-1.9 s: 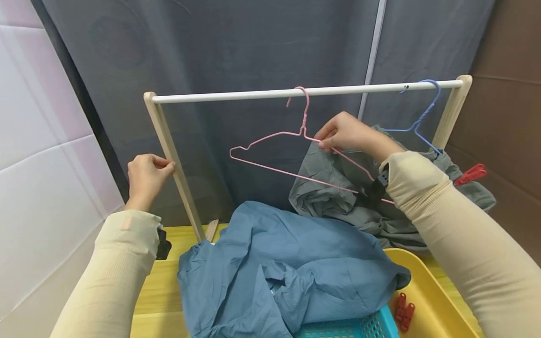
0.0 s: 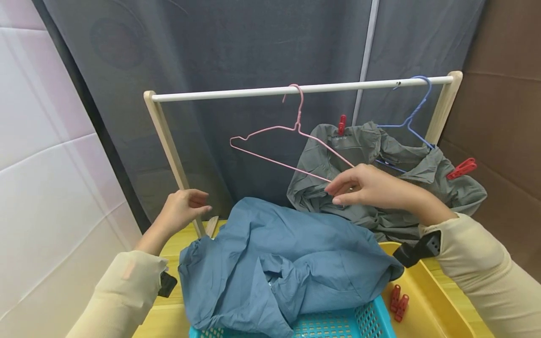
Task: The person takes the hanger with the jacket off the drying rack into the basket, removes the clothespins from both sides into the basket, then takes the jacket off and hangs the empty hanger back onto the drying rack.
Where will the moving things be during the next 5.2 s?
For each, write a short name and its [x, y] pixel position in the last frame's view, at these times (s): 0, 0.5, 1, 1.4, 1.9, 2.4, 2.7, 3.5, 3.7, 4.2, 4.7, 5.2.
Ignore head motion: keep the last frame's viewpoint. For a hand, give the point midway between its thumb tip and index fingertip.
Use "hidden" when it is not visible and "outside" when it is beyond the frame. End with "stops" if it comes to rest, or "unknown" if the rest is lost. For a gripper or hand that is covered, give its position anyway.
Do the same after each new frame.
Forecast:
blue jacket: [282, 264] [282, 264] [282, 264] [282, 264] [282, 264] [285, 259] [287, 255] [287, 248] [288, 246] [294, 263] [286, 270] [283, 268]
left hand: [198, 202] [205, 218] [209, 239] [207, 249] [210, 250] [218, 245] [208, 240] [218, 216] [230, 215] [256, 240] [260, 303] [250, 336]
right hand: [319, 196] [317, 214] [323, 226] [326, 230] [323, 231] [328, 233] [332, 232] [310, 204] [302, 201] [291, 232] [294, 296] [293, 333]

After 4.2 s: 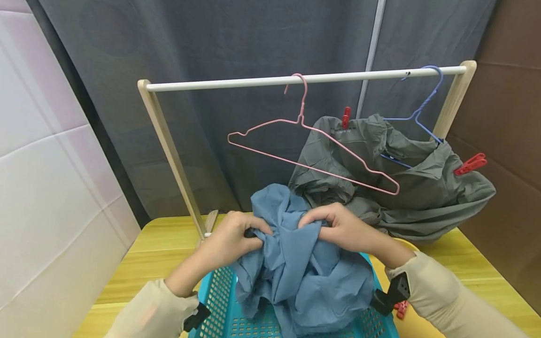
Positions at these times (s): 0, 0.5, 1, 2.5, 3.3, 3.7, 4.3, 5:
blue jacket: [296, 263] [287, 268] [283, 265] [285, 277] [284, 274] [285, 275] [284, 267] [294, 299]
left hand: [256, 238] [260, 302] [249, 333] [246, 227] [244, 233] [244, 234] [248, 215] [251, 299]
right hand: [293, 230] [295, 296] [293, 330] [272, 222] [277, 228] [275, 222] [279, 212] [292, 280]

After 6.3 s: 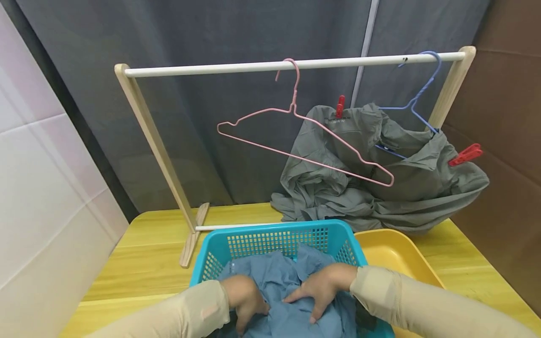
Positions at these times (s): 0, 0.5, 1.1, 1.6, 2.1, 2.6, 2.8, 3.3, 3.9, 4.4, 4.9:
left hand: [243, 324] [243, 317] [248, 296] [241, 249] [226, 221] [197, 198] [187, 191] [169, 179] [153, 169] [144, 166] [146, 154]
right hand: [286, 311] [284, 299] [292, 277] [313, 243] [345, 215] [376, 196] [385, 190] [404, 183] [420, 178] [441, 172] [456, 171]

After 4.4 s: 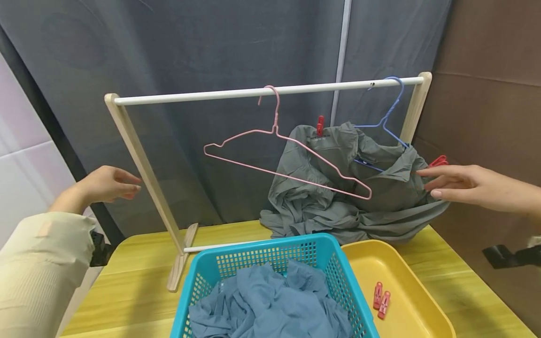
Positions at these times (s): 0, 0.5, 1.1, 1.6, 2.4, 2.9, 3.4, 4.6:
left hand: [132, 187] [135, 175] stops
right hand: [412, 182] [425, 180] [436, 180] [433, 176] [425, 177] [422, 177] [427, 174] unknown

